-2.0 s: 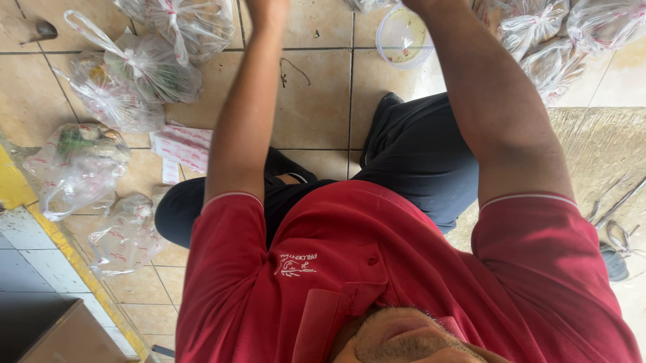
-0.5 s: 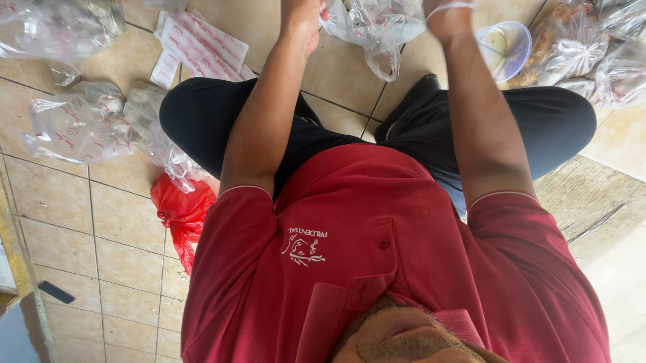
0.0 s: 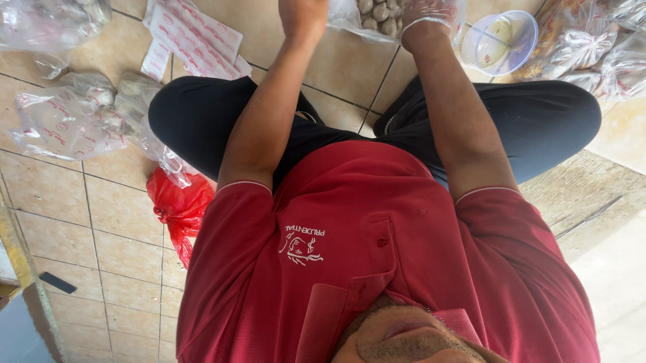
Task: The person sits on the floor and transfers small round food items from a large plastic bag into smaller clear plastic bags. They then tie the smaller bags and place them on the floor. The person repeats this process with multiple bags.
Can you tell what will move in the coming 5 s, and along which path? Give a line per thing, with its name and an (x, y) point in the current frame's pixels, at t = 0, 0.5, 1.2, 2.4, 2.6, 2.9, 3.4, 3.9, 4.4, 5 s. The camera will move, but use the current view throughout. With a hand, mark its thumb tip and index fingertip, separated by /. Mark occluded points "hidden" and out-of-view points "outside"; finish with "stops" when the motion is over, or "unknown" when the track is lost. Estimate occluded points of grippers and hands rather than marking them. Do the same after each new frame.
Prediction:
open clear plastic bag of meatballs: (369, 16) (373, 13) outside outside stops
right hand: (412, 27)/(417, 9) (397, 27)/(407, 3) (408, 51)/(415, 19) (416, 57)/(415, 19) stops

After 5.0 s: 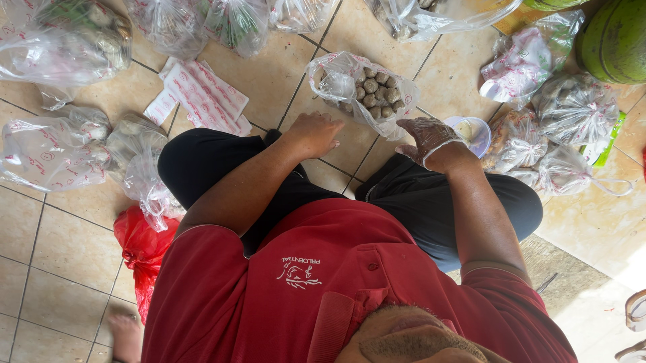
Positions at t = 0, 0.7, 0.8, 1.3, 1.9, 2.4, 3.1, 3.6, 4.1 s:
left hand: (337, 145)/(336, 128) (337, 145)/(336, 127) (336, 145)/(336, 128) (336, 145)/(336, 127) (336, 144)/(337, 126) (336, 141)/(333, 123) (339, 106)/(328, 99) (324, 83)/(313, 67) (335, 85)/(333, 80)

